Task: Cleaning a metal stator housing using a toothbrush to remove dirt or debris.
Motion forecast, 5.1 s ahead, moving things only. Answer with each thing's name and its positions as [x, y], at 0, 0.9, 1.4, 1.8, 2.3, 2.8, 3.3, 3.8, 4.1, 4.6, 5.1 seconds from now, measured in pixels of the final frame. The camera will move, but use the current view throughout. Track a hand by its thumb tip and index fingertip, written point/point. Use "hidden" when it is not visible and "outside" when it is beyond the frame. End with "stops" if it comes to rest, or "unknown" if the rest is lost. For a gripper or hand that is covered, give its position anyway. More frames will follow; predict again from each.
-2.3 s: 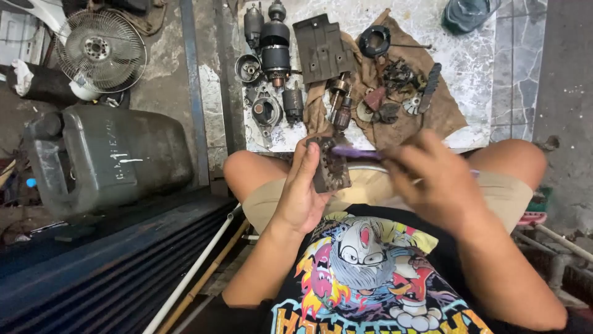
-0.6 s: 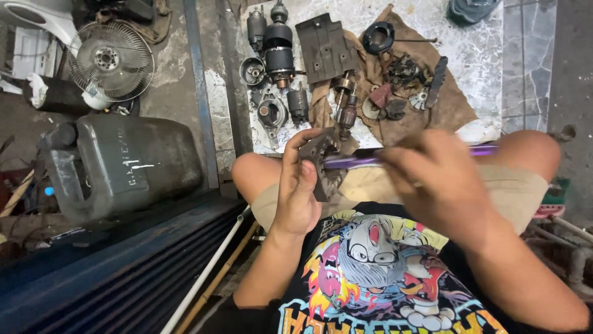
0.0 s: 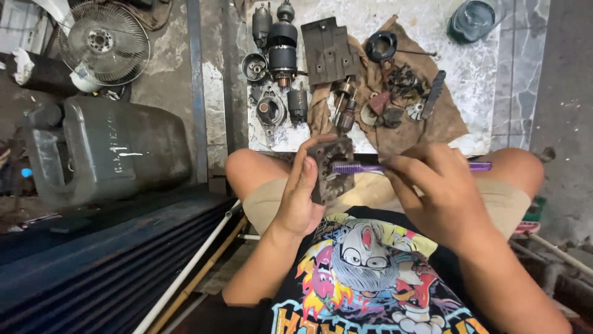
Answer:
square metal stator housing: [330, 170] [336, 163] [338, 148] [343, 139] [335, 130] [343, 132] [347, 151] [353, 153] [350, 153] [341, 149] [337, 142]
purple toothbrush: [410, 167] [449, 160] [458, 134] [438, 149] [444, 150] [439, 153] [418, 140] [415, 141] [439, 126] [434, 136] [442, 113]
left hand: [310, 160]/[331, 137] [300, 139]/[348, 127] [297, 127]/[348, 110] [307, 122]/[349, 104] [299, 127]/[339, 85] [304, 122]/[344, 90] [309, 126]/[356, 110] [317, 128]/[364, 112] [309, 129]/[357, 116] [301, 124]/[349, 107] [313, 133]/[340, 101]
right hand: [390, 174]/[386, 158] [437, 170]/[436, 150] [448, 141]/[454, 122] [421, 162]/[421, 144] [431, 164]/[436, 142] [429, 165]/[426, 144] [409, 151]/[406, 129] [403, 151]/[401, 132] [429, 133]/[433, 115] [423, 146]/[422, 126] [437, 124]/[443, 111]

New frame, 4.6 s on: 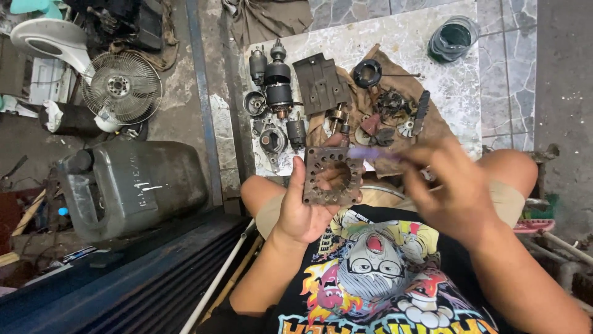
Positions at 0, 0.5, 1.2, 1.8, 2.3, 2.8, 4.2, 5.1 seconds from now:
square metal stator housing: [333, 175] [328, 172] [350, 160] [353, 161] [335, 161] [340, 166] [335, 168] [323, 160]
purple toothbrush: [417, 160] [425, 136] [404, 150] [390, 147] [404, 159] [410, 153] [391, 162] [412, 146]
left hand: [294, 157]/[338, 137] [304, 166]/[328, 133] [302, 158]/[323, 134] [332, 163]/[342, 148] [313, 160]/[327, 151] [320, 163]/[335, 152] [314, 157]/[329, 152] [299, 157]/[314, 151]
right hand: [409, 168]/[405, 152] [422, 146]/[425, 134] [375, 165]/[369, 151] [383, 161]/[367, 151] [396, 167]/[393, 148] [401, 160]/[396, 143] [380, 163]/[366, 152] [403, 145]/[398, 136]

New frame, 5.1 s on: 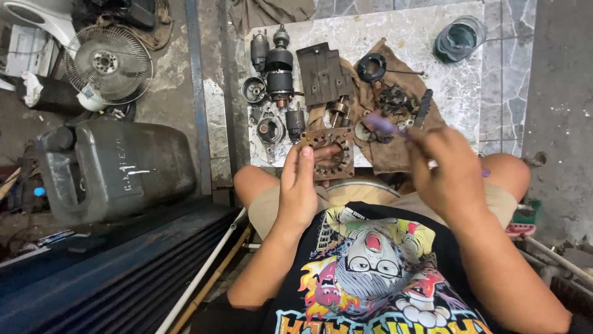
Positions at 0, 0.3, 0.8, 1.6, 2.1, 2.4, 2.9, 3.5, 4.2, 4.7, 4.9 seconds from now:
square metal stator housing: [329, 154] [335, 149] [353, 168] [338, 160] [330, 159] [331, 158] [331, 158] [334, 162] [339, 164] [340, 179] [339, 181]
purple toothbrush: [422, 144] [386, 149] [400, 141] [390, 160] [403, 162] [405, 168] [405, 171] [398, 161] [419, 158] [422, 168] [417, 159]
left hand: [306, 150]/[320, 144] [312, 155]/[329, 143] [327, 145]/[357, 150] [303, 144]/[343, 138] [294, 138]/[338, 136] [295, 145]/[341, 148] [293, 145]/[332, 145] [299, 151]/[339, 140] [339, 197]/[341, 139] [347, 221]/[335, 143] [345, 223]/[333, 145]
right hand: [412, 142]/[408, 133] [365, 164]/[366, 149] [378, 159]/[377, 148] [381, 161]/[383, 154] [394, 163]/[394, 155] [394, 175]/[397, 170] [391, 178]/[391, 169] [386, 163]/[384, 158] [418, 171]/[423, 160] [411, 180]/[413, 169] [413, 168]/[417, 160]

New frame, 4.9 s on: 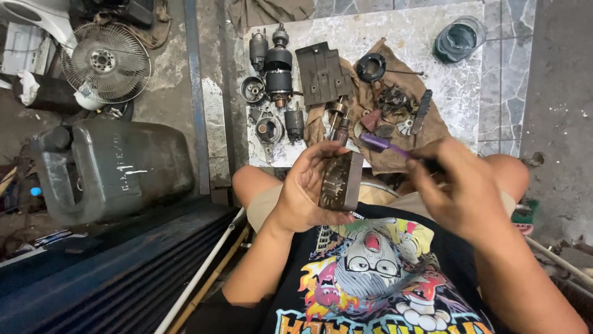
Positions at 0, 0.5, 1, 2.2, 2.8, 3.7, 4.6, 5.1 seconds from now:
square metal stator housing: [340, 181] [329, 171] [320, 160] [331, 156] [351, 166] [337, 166] [337, 163] [340, 167]
purple toothbrush: [419, 160] [415, 142] [403, 160] [406, 147] [397, 144] [395, 160] [382, 146] [410, 148]
left hand: [346, 223]/[335, 145] [309, 182]/[343, 144] [290, 144]/[332, 136] [309, 145]/[342, 138] [313, 138]/[334, 131] [323, 143]/[334, 147] [319, 137]/[336, 146] [324, 141]/[340, 151]
right hand: [414, 169]/[418, 160] [420, 157]/[418, 142] [405, 173]/[403, 158] [401, 161]/[404, 143] [371, 167]/[371, 143] [388, 164]/[384, 159] [383, 157]/[365, 151] [395, 149]/[397, 139]

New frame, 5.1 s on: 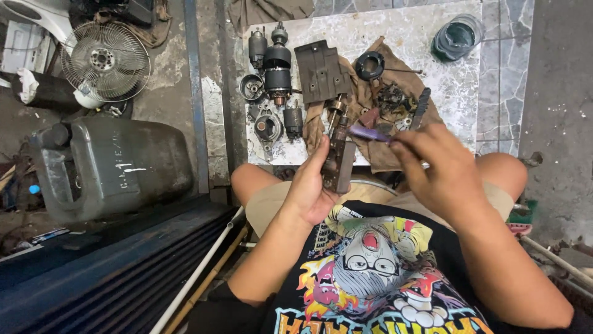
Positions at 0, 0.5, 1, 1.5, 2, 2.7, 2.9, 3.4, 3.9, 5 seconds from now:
square metal stator housing: [338, 165] [338, 160] [332, 166] [324, 168] [322, 168] [317, 165] [315, 164] [314, 163] [331, 165] [357, 140]
purple toothbrush: [408, 146] [382, 150] [373, 150] [371, 167] [390, 159] [396, 155] [393, 159] [394, 160] [377, 163] [406, 140]
left hand: [322, 139]/[338, 149] [311, 138]/[327, 136] [290, 135]/[345, 126] [288, 133]/[341, 134] [285, 130]/[335, 134] [279, 131]/[328, 132] [279, 130]/[325, 130] [278, 131]/[323, 128] [297, 138]/[338, 140] [293, 131]/[326, 125]
right hand: [394, 146]/[395, 136] [369, 174]/[366, 155] [356, 167]/[351, 154] [360, 170]/[356, 158] [377, 166]/[380, 153] [387, 158]/[388, 149] [385, 165]/[387, 160] [388, 169]/[391, 163] [369, 162]/[366, 156] [393, 141]/[385, 141]

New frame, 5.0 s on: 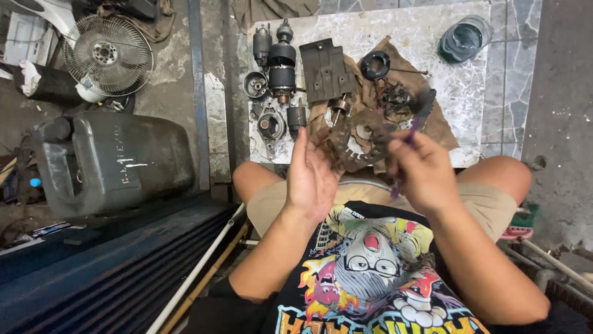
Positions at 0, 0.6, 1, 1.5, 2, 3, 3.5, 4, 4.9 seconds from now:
square metal stator housing: [360, 140] [328, 160] [333, 166] [328, 165] [323, 161] [330, 160] [344, 155] [333, 163] [339, 162]
purple toothbrush: [410, 141] [387, 154] [387, 152] [405, 152] [401, 161] [374, 163] [378, 152] [395, 165] [370, 160]
left hand: [297, 129]/[330, 125] [284, 132]/[337, 127] [288, 132]/[345, 134] [285, 131]/[341, 137] [280, 121]/[339, 127] [295, 129]/[344, 123] [306, 131]/[334, 124] [316, 123]/[334, 149] [310, 126]/[331, 120]
right hand: [396, 142]/[389, 142] [381, 155]/[372, 139] [382, 154]/[380, 142] [395, 155]/[393, 141] [392, 165]/[392, 155] [353, 187]/[363, 153] [360, 164]/[357, 156] [387, 163]/[372, 154] [355, 184]/[360, 152]

